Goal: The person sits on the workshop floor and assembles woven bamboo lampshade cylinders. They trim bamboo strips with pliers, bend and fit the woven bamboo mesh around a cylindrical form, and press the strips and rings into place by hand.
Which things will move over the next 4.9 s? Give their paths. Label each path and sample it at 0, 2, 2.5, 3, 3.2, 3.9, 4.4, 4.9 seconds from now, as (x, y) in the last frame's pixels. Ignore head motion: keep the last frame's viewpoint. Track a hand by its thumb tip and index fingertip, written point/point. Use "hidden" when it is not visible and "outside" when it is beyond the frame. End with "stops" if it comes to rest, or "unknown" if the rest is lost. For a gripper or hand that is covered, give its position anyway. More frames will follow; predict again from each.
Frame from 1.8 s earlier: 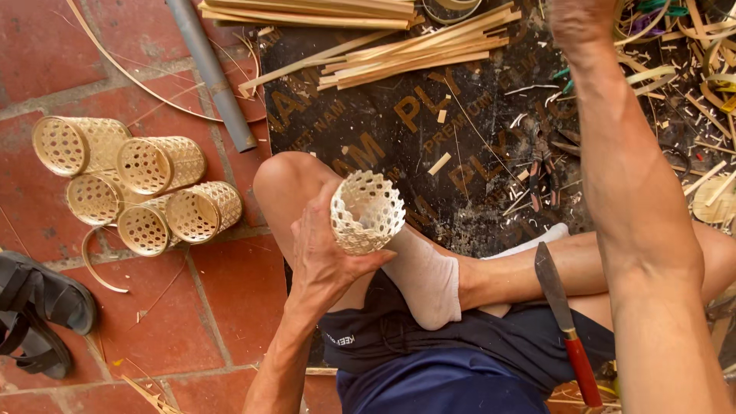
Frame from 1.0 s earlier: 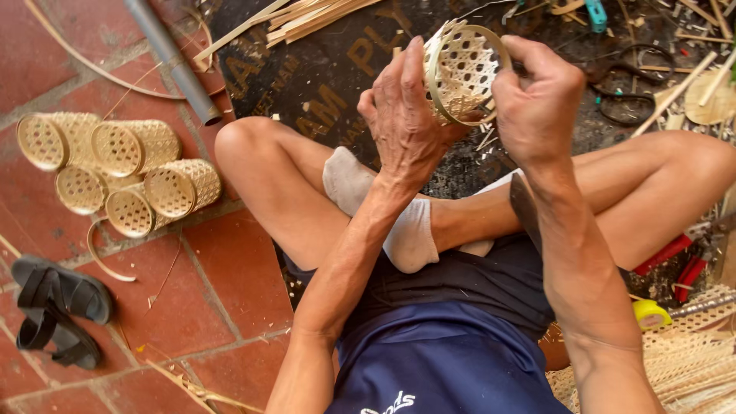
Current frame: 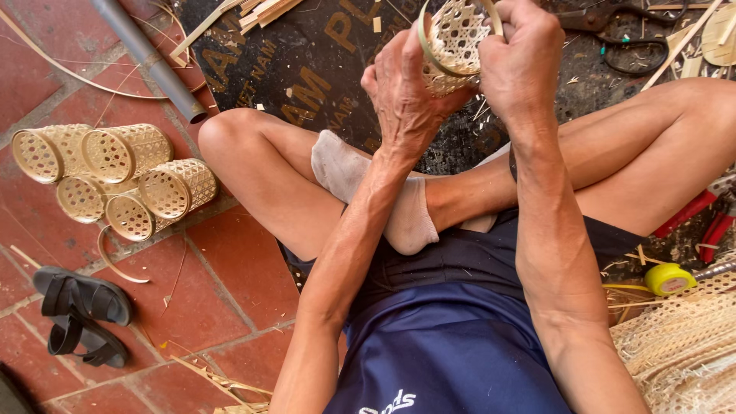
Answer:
woven bamboo mesh cylinder: (457, 46) hidden (437, 51) (436, 55) (432, 54) (349, 143) (360, 142) (359, 154)
thin bamboo ring: (461, 32) hidden (437, 43) (429, 26) (426, 30) (385, 83) (366, 129) (368, 150)

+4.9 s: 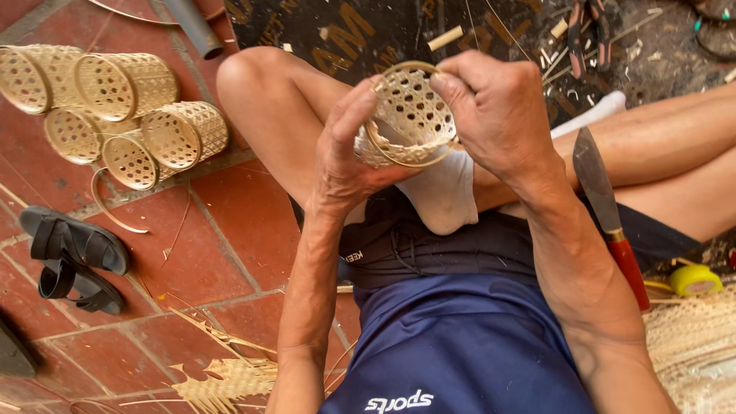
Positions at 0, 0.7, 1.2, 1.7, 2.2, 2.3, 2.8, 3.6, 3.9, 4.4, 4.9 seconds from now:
woven bamboo mesh cylinder: (405, 117) (411, 130) (415, 126) (402, 130) (414, 102) (442, 63) outside outside outside (473, 2) (476, 5)
thin bamboo ring: (412, 114) (441, 132) (411, 121) (403, 129) (409, 121) (430, 89) outside (473, 4) outside (468, 10) (472, 13)
left hand: (422, 161)/(366, 96) (412, 164)/(372, 101) (420, 173)/(382, 92) (416, 172)/(347, 94) (427, 141)/(373, 68) (447, 113)/(394, 23) (418, 14)/outside (445, 34)/outside (449, 26)/outside outside outside
right hand: (436, 77)/(438, 71) (475, 99)/(481, 81) (442, 85)/(429, 67) (446, 92)/(430, 78) (438, 146)/(435, 69) (469, 105)/(466, 30) (528, 14)/outside (490, 31)/outside (501, 18)/outside outside (521, 1)/outside

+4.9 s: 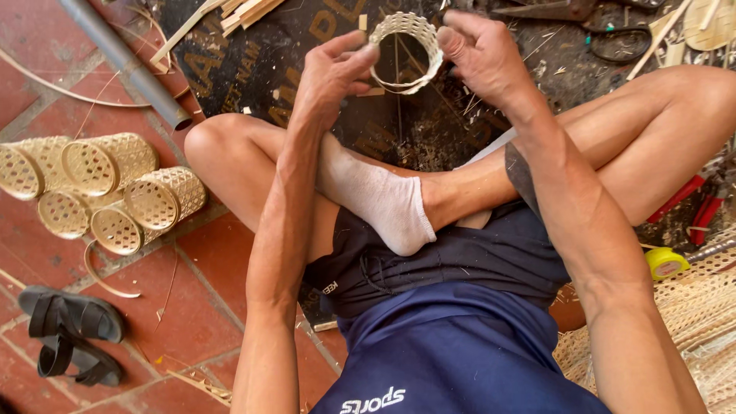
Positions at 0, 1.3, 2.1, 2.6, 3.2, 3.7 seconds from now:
left hand: (373, 49)/(362, 28) (397, 101)/(402, 92) (421, 106)/(413, 99) (423, 100)/(421, 66) (386, 64)/(391, 36) (386, 57)/(385, 30)
right hand: (435, 45)/(441, 26) (421, 103)/(413, 20) (430, 36)/outside outside (479, 22)/(471, 15) (456, 37)/(456, 18)

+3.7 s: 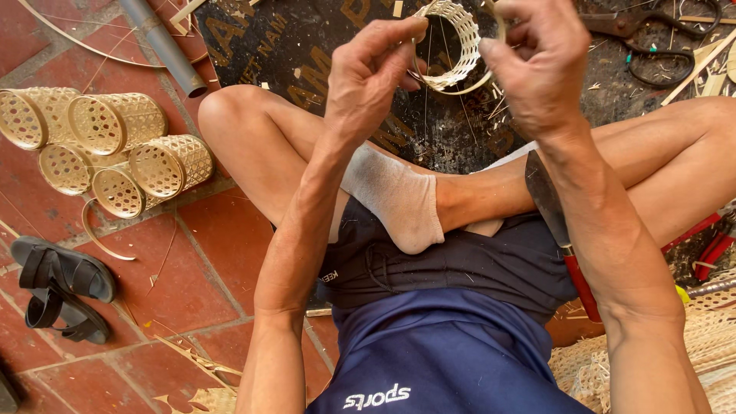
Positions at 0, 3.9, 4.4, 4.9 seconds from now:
woven bamboo mesh cylinder: (445, 44) (445, 44) (407, 57) (417, 69)
thin bamboo ring: (458, 44) hidden (415, 56) (436, 46)

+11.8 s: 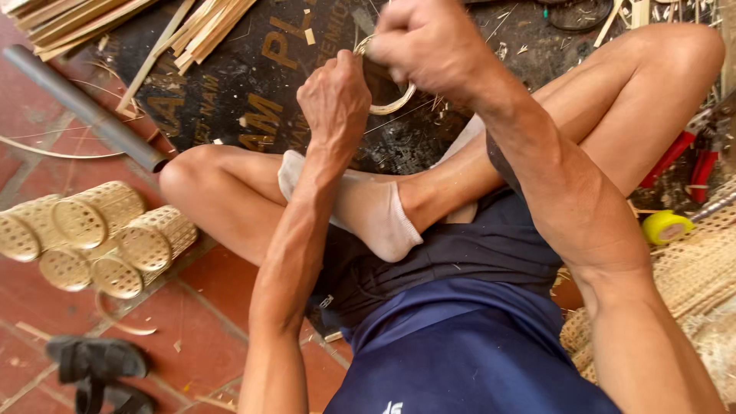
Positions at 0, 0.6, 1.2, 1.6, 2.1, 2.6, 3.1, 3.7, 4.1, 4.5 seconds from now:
woven bamboo mesh cylinder: (385, 78) (399, 77) (438, 81) (433, 51) (379, 65) (384, 61) (391, 62) (392, 66) (393, 68) (403, 71)
thin bamboo ring: (414, 55) (405, 38) hidden hidden hidden hidden hidden hidden hidden hidden
thin bamboo ring: (384, 75) (392, 107) (436, 76) (429, 50) (377, 68) (380, 64) (388, 65) (388, 69) (390, 71) (398, 75)
left hand: (356, 62)/(353, 68) (367, 83)/(352, 65) (395, 102)/(368, 94) (194, 298)/(148, 301) (361, 81)/(336, 50) (368, 90)/(338, 51) (378, 87)/(352, 46) (360, 48)/(349, 39) (353, 55)/(356, 59) (363, 66)/(339, 53)
right hand: (382, 59)/(391, 67) (420, 273)/(430, 243) (493, 46)/(503, 59) (483, 8)/(483, 30) (394, 28)/(405, 33) (406, 59)/(403, 41) (406, 80)/(393, 36) (401, 39)/(412, 33) (397, 37)/(416, 33) (442, 22)/(449, 11)

